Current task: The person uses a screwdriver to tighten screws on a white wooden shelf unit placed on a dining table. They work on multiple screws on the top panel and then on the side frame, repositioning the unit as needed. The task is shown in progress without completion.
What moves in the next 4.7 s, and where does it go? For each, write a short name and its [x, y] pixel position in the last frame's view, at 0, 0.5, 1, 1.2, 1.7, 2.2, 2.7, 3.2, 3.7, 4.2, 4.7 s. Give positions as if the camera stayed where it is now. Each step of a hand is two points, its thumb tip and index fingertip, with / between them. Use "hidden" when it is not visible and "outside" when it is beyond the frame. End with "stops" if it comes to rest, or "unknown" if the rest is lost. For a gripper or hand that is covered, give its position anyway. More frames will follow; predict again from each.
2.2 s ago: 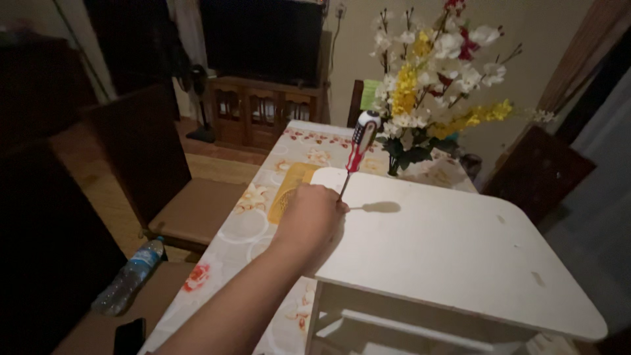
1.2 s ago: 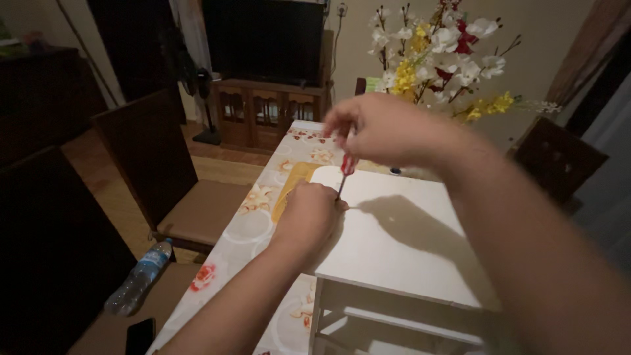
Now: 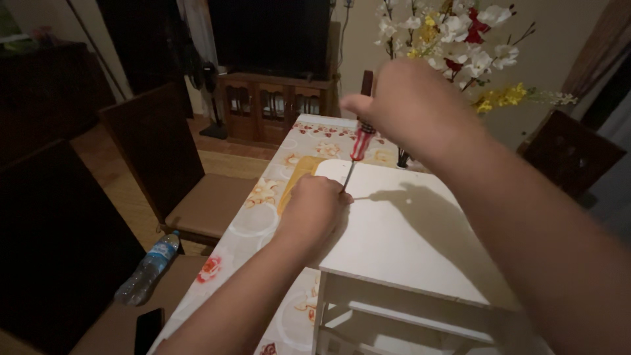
screwdriver with red, white and blue flag handle: [360, 148] [362, 146] [360, 149] [362, 150] [356, 156] [351, 153] [355, 161] [357, 155] [352, 152] [365, 160] [396, 175]
left hand: [350, 196]/[340, 200] [350, 198]/[339, 200] [351, 197]/[340, 199] [349, 197]/[338, 199] [351, 199]/[338, 200] [348, 194]/[339, 198] [347, 196]/[340, 199] [349, 195]/[341, 197] [344, 195]/[341, 197] [345, 202]/[340, 201] [325, 198]/[324, 195]
right hand: [360, 113]/[386, 120] [348, 106]/[348, 78] [364, 122]/[347, 118] [368, 125]/[347, 110] [357, 123]/[342, 102] [336, 106]/[378, 110] [365, 128]/[348, 125] [359, 105]/[362, 108] [342, 123]/[374, 131] [372, 128]/[357, 125] [430, 156]/[427, 141]

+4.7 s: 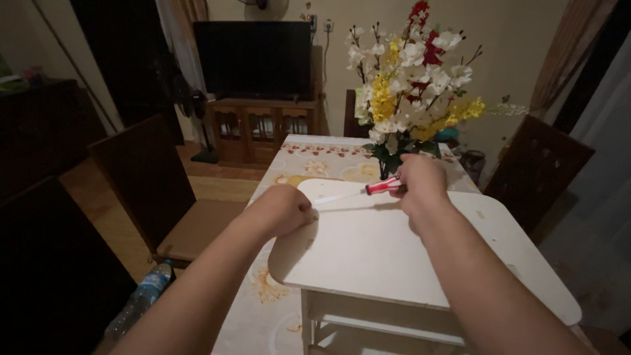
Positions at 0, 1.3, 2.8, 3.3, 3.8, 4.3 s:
screwdriver with red, white and blue flag handle: [375, 188] [345, 173] outside [503, 220] [561, 190] [525, 184]
left hand: [308, 216]/[306, 213] [287, 196]/[286, 194] outside [359, 252]/[358, 243] [517, 243]/[509, 228] [504, 236]/[495, 227]
right hand: [404, 168]/[401, 154] [372, 164]/[368, 166] outside [538, 190]/[528, 219] [568, 154]/[579, 131] [532, 154]/[535, 135]

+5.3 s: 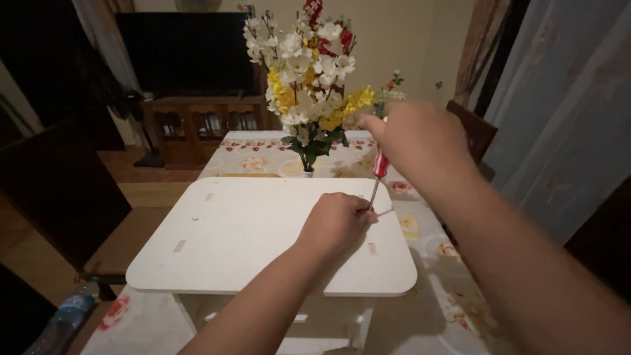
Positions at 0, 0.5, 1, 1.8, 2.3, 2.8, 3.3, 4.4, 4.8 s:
screwdriver with red, white and blue flag handle: [381, 165] [377, 164] [378, 165] [376, 169] [373, 164] [374, 164] [376, 166] [377, 163] [360, 160]
right hand: [369, 126]/[392, 135] [361, 125]/[356, 111] [373, 137]/[361, 126] [364, 136]/[368, 129] [352, 140]/[362, 114] [360, 139]/[345, 123] [373, 138]/[351, 130] [375, 144]/[358, 132] [358, 131]/[378, 125]

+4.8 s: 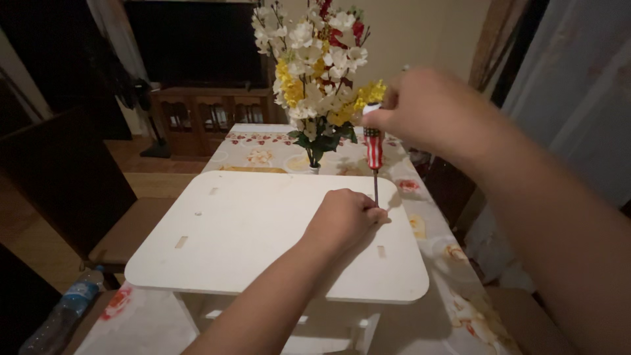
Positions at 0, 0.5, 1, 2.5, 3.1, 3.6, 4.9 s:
screwdriver with red, white and blue flag handle: [375, 155] [388, 157] [390, 157] [397, 159] [393, 153] [398, 157] [396, 163]
right hand: [376, 124]/[396, 118] [357, 128]/[382, 120] [370, 131]/[389, 115] [392, 130]/[411, 131] [377, 122]/[398, 111] [404, 130]/[388, 115] [382, 128]/[410, 126]

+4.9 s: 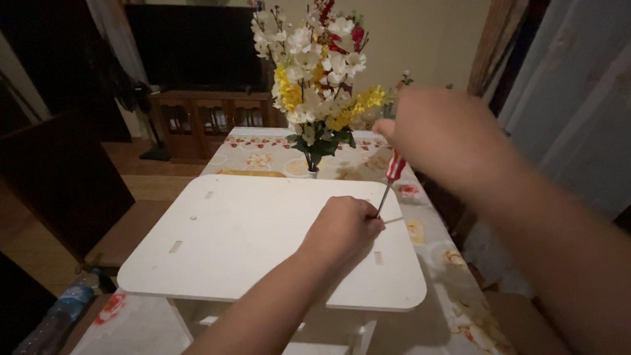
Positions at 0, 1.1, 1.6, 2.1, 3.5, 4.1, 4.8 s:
screwdriver with red, white and blue flag handle: [395, 169] [394, 165] [402, 163] [404, 165] [408, 170] [409, 171] [391, 169]
right hand: [381, 135]/[408, 133] [381, 135]/[374, 126] [402, 138]/[401, 134] [389, 124]/[422, 128] [401, 141]/[430, 141] [392, 136]/[420, 129] [372, 138]/[404, 131]

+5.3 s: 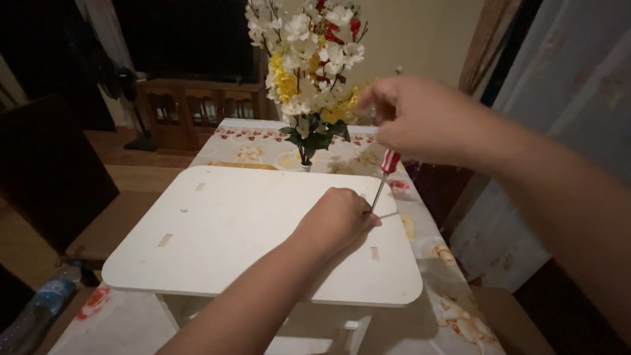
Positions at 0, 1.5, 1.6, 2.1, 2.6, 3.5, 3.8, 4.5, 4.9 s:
screwdriver with red, white and blue flag handle: [389, 163] [388, 165] [389, 165] [399, 167] [404, 164] [406, 163] [404, 167] [397, 165] [395, 167]
right hand: [391, 129]/[367, 111] [372, 120]/[363, 80] [350, 116]/[368, 50] [404, 169]/[389, 121] [404, 134]/[448, 139] [407, 134]/[427, 128] [402, 151]/[391, 119] [425, 147]/[410, 139] [389, 137]/[399, 119]

